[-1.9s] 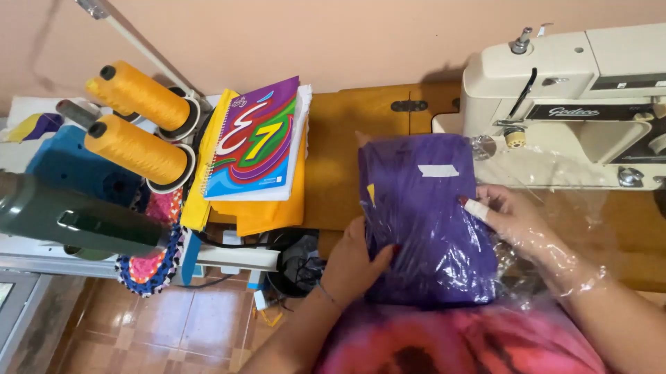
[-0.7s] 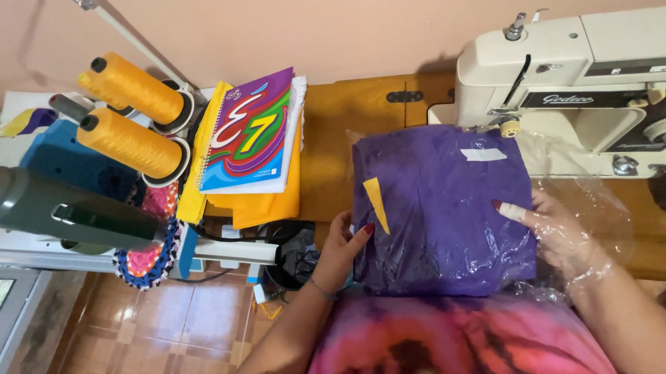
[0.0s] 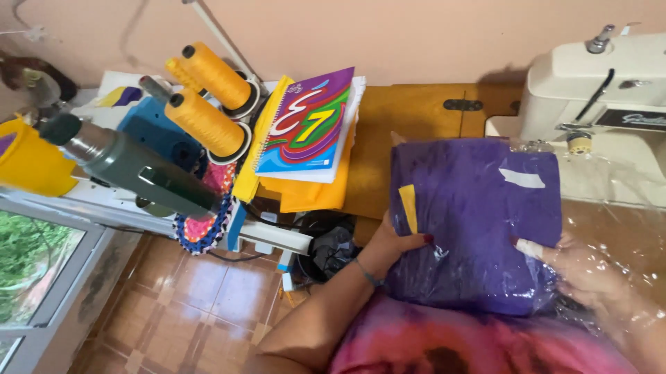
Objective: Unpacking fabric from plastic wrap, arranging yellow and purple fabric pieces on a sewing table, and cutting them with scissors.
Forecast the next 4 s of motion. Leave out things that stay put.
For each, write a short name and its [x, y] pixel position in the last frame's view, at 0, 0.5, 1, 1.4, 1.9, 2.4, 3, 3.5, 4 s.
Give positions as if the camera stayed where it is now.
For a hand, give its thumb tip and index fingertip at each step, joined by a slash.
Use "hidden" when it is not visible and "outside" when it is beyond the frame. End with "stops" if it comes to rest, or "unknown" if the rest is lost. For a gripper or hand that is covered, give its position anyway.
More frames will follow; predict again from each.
clear plastic bag of purple fabric: [468, 224] [359, 107] [322, 116] [303, 117] stops
purple and yellow fabric piece: [510, 220] [416, 114] [365, 114] [447, 171] [493, 212] [489, 210] [522, 230] [566, 222] [521, 208]
left hand: [431, 238]/[423, 211] [302, 146]/[280, 85] [283, 126]/[267, 92] [324, 126]/[312, 102] [443, 249]/[463, 214] [455, 240]/[470, 208] [465, 213]/[471, 189] [392, 204]/[405, 163] [365, 201]/[381, 173]
right hand: [518, 242]/[511, 226] [426, 191]/[408, 124] [360, 114]/[374, 122] [459, 173]/[459, 155] [542, 206]/[550, 170] [543, 266]/[525, 232] [577, 231]/[576, 220] outside [576, 236]/[575, 210]

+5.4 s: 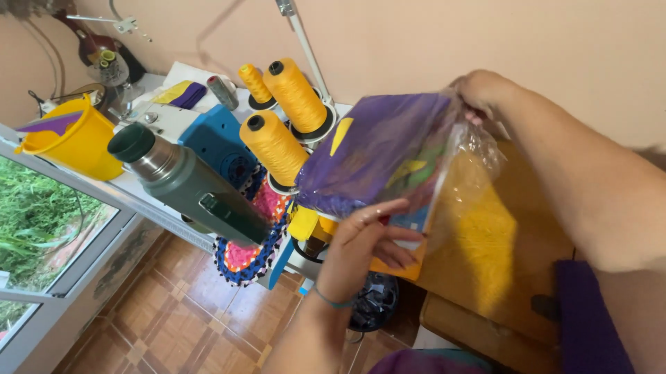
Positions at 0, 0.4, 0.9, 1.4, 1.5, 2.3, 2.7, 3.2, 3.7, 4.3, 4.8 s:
purple and yellow fabric piece: [588, 317] [588, 317] [588, 317] [588, 317] [588, 317] [588, 317] [631, 326] outside outside outside outside
left hand: [385, 225]/[404, 203] [396, 253]/[416, 219] [435, 284]/[430, 236] [431, 271]/[438, 241] [429, 266]/[442, 240] [467, 318]/[462, 300] [589, 337]/[589, 299] [610, 301]/[614, 290] outside outside outside
right hand: [466, 94]/[443, 104] [453, 96]/[460, 91] [480, 110]/[478, 95] [506, 265]/[493, 246] [509, 271]/[497, 256] outside outside outside outside outside outside

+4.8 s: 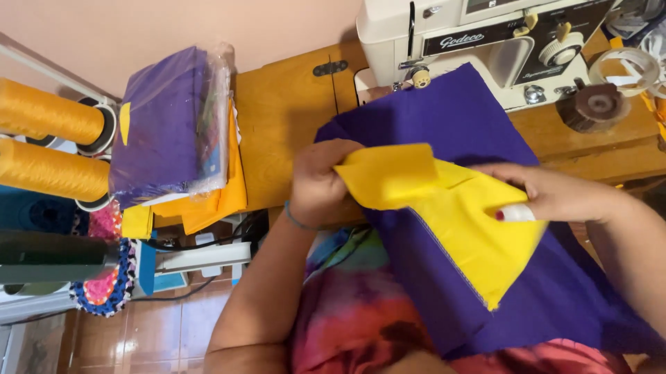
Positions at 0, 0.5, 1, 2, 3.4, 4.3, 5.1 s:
purple and yellow fabric piece: [463, 213] [439, 207] [435, 216] [420, 213] [426, 204] [362, 203] [286, 131]
left hand: [361, 161]/[370, 156] [277, 156]/[287, 142] [441, 250]/[434, 253] [443, 260]/[443, 257] [376, 215]/[379, 206] [228, 246]/[229, 232] outside
right hand: [496, 222]/[468, 180] [490, 212]/[463, 193] [471, 208]/[453, 199] [450, 235]/[444, 233] [478, 182]/[471, 174] [444, 90]/[432, 77] [377, 168]/[366, 158]

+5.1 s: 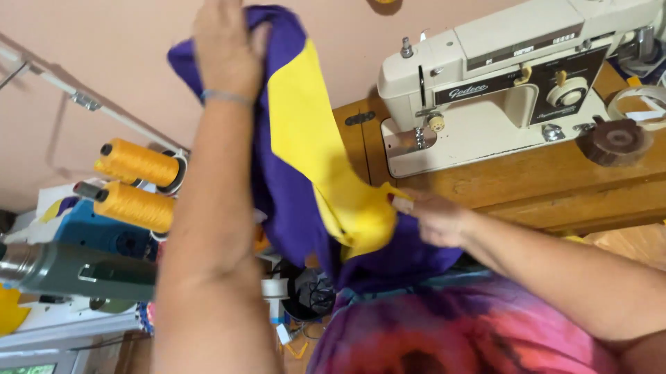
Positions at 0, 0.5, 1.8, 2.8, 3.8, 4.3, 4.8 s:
purple and yellow fabric piece: [317, 171] [376, 199] [344, 184] stops
black smartphone: hidden hidden hidden outside [454, 223] [417, 239] [419, 238]
left hand: [268, 37]/[247, 11] [380, 165]/[362, 146] [381, 167]/[365, 149] [367, 164]/[353, 144] [414, 183]/[475, 174] [380, 188]/[427, 182] [387, 185]/[431, 182]
right hand: [395, 200]/[385, 193] [441, 182]/[431, 169] [461, 143]/[455, 121] outside [490, 256]/[476, 211] [441, 285]/[425, 254] [442, 291]/[430, 255]

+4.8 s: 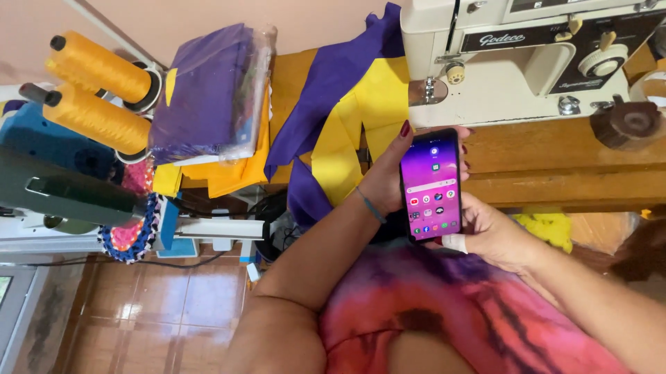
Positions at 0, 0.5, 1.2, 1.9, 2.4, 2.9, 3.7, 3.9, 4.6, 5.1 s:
black smartphone: [431, 185] [435, 188] [449, 177] [446, 180] [445, 178] [450, 173] [451, 172] [451, 172] [448, 177] [446, 179]
left hand: [413, 122]/[460, 126] [424, 124]/[463, 130] [439, 178]/[437, 145] [434, 169]/[431, 159] [426, 164]/[431, 153] [431, 170]/[434, 141] [437, 172]/[438, 142] [439, 174]/[436, 141] [393, 137]/[385, 112] [366, 138]/[354, 117]
right hand: [440, 240]/[434, 205] [444, 238]/[434, 202] [459, 226]/[453, 184] [456, 228]/[450, 186] [461, 227]/[450, 188] [483, 212]/[457, 185] [480, 212]/[453, 184] [475, 221]/[454, 182] [472, 224]/[454, 183] [470, 224]/[450, 187]

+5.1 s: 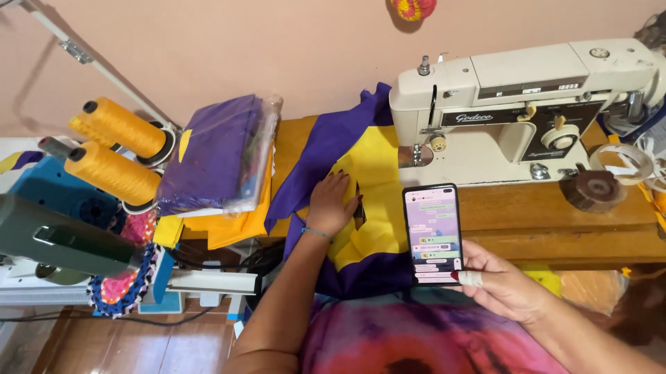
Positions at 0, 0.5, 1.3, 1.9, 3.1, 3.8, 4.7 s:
black smartphone: [433, 235] [438, 240] [437, 241] [438, 241] [433, 220] [426, 236] [465, 217]
right hand: [458, 279]/[437, 243] [461, 286]/[440, 246] [462, 287]/[438, 248] [463, 287]/[441, 247] [458, 268]/[435, 235] [451, 291]/[427, 242] [478, 271]/[467, 228]

